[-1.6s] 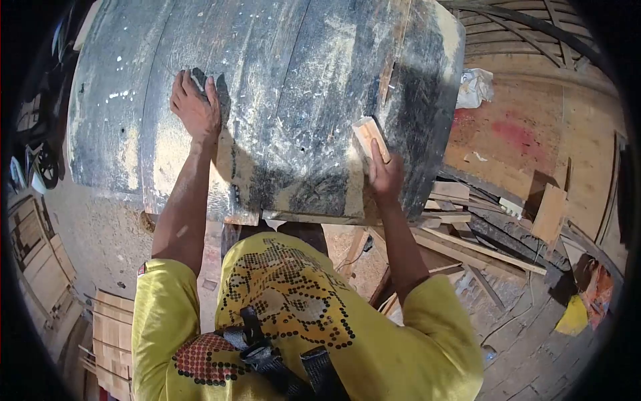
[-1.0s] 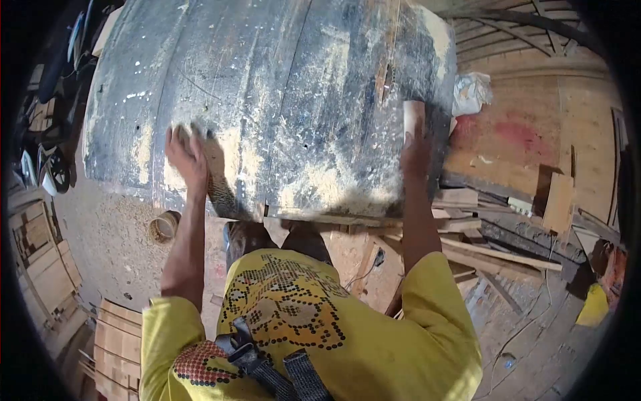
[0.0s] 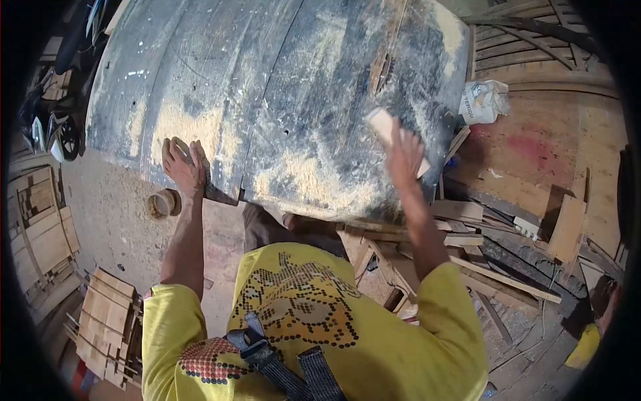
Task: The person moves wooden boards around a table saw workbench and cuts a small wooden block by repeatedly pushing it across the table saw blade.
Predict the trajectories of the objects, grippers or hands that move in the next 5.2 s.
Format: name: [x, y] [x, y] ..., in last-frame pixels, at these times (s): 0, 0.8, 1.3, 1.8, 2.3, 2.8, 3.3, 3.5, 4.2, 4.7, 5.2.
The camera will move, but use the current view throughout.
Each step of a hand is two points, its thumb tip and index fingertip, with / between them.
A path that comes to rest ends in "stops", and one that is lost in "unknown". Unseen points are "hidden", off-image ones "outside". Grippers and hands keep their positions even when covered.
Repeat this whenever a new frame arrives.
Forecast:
small pale wooden block: [397, 140] [418, 145] [436, 184] [448, 140] [345, 185] [354, 163] [353, 187] [396, 147] [337, 183] [304, 153] [294, 105]
right hand: [392, 139]/[407, 115] [403, 148]/[421, 131] [423, 191]/[443, 179] [438, 140]/[458, 125] [341, 187]/[348, 160] [348, 170]/[362, 140] [354, 186]/[352, 165] [380, 154]/[387, 134] [327, 181]/[325, 158] [300, 149]/[285, 131] [294, 103]/[274, 88]

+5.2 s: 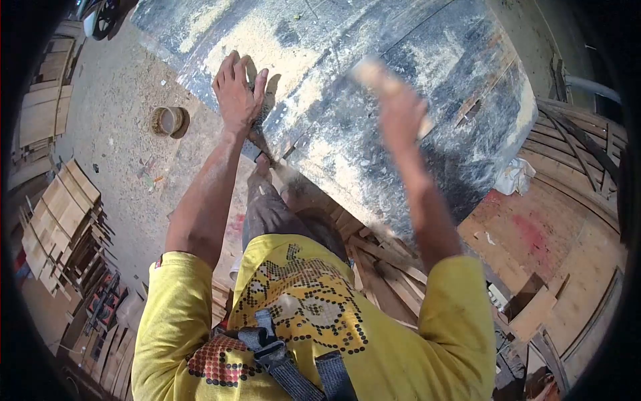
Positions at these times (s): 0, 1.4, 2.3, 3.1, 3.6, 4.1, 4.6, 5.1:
small pale wooden block: [392, 96] [395, 34] outside outside outside outside outside [428, 1]
right hand: [390, 94]/[384, 69] [387, 38]/[386, 16] outside outside outside outside outside outside

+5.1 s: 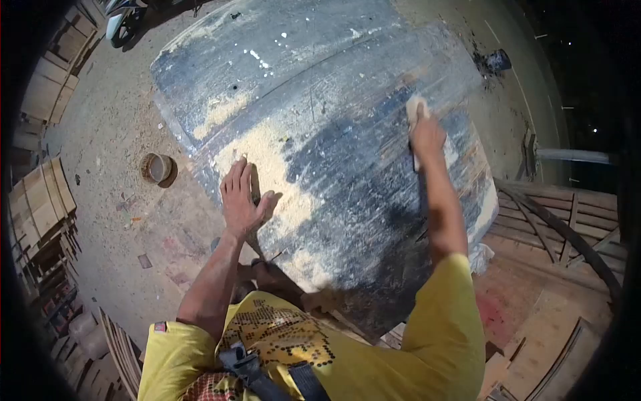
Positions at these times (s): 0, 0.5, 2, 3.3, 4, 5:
small pale wooden block: [418, 130] [403, 132] [324, 76] [248, 78] [348, 12] [402, 38]
left hand: [270, 192]/[250, 164] [270, 189]/[249, 162] [236, 185]/[239, 156] [174, 59]/[171, 49] stops
right hand: [414, 121]/[418, 103] [396, 130]/[406, 108] [315, 87]/[330, 67] [246, 75]/[246, 64] [342, 17]/outside [394, 40]/[402, 26]

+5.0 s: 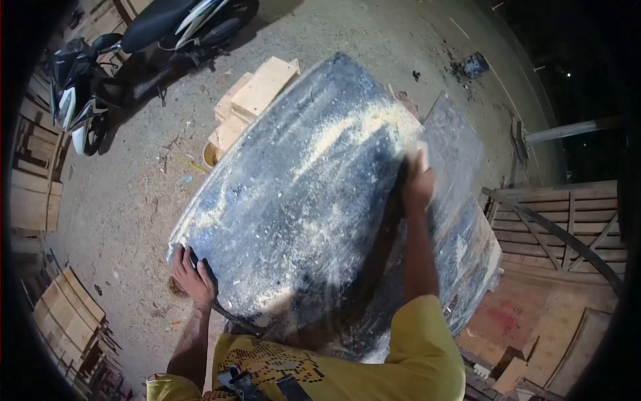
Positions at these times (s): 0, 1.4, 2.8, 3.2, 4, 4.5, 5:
small pale wooden block: [421, 168] [405, 181] [283, 296] [254, 246] [190, 254] [285, 165] [385, 267]
left hand: [198, 261]/[186, 247] [197, 264]/[187, 251] [185, 315]/[176, 308] [206, 338]/[205, 334] [202, 356]/[205, 355] [212, 375]/[215, 374] [170, 299]/[163, 290]
right hand: [412, 172]/[419, 151] [388, 180]/[398, 161] [286, 302]/[281, 290] [254, 257]/[236, 239] [204, 262]/[188, 250] [274, 183]/[283, 171] [375, 278]/[385, 266]

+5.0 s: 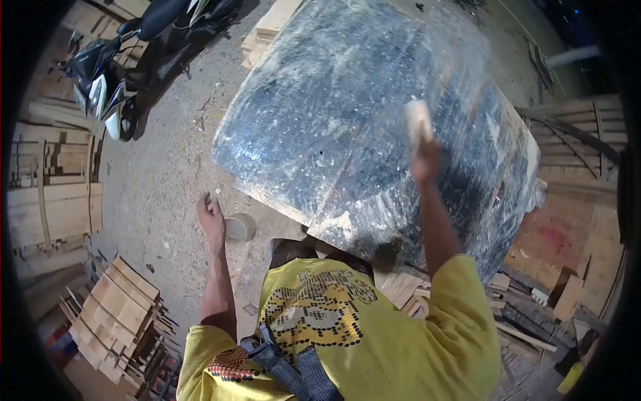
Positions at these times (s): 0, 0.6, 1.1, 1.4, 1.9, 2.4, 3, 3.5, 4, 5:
small pale wooden block: [421, 128] [425, 176] [396, 186] [370, 249] [381, 267] [403, 252] [399, 249] [433, 235] [434, 227] [446, 183]
left hand: [215, 200]/[209, 196] [241, 216]/[226, 209] [262, 296]/[257, 293] [278, 319]/[273, 317] [264, 293]/[258, 289] [329, 197]/[320, 181] stops
right hand: [414, 143]/[420, 127] [416, 196]/[417, 179] [387, 208]/[383, 189] [379, 253]/[377, 242] [380, 284]/[382, 269] [394, 272]/[402, 251] [392, 266]/[402, 244] [420, 249]/[436, 229] [420, 242]/[433, 227] [445, 199]/[454, 186]

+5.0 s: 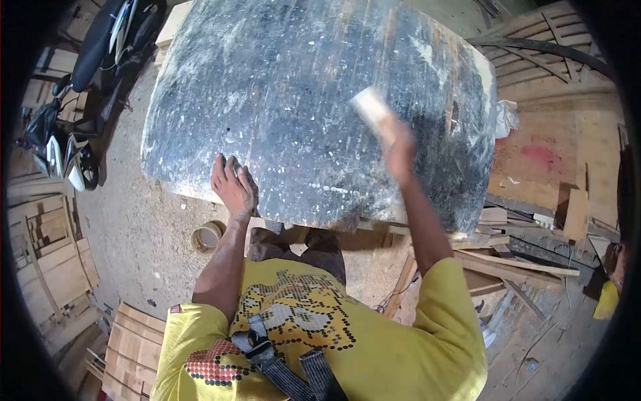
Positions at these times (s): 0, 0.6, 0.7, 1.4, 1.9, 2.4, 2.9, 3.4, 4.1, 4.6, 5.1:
small pale wooden block: [378, 116] [380, 180] [394, 172] [393, 223] [449, 245] [374, 245] [435, 252] [462, 247] [488, 220] [441, 256] [400, 278]
left hand: [241, 169]/[230, 158] [240, 170]/[232, 157] [242, 172]/[233, 159] [245, 170]/[232, 157] [192, 221]/[181, 213] [230, 205]/[222, 199] [246, 206]/[238, 202] [268, 241]/[260, 235] [281, 250]/[274, 247] [283, 242]/[280, 236] [278, 243]/[271, 237]
right hand: [383, 135]/[388, 117] [376, 196]/[376, 189] [390, 191]/[400, 183] [386, 242]/[397, 230] [429, 254]/[444, 251] [370, 259]/[382, 247] [430, 262]/[437, 253] [462, 255]/[464, 251] [481, 225]/[490, 221] [444, 268]/[437, 258] [400, 276]/[398, 280]

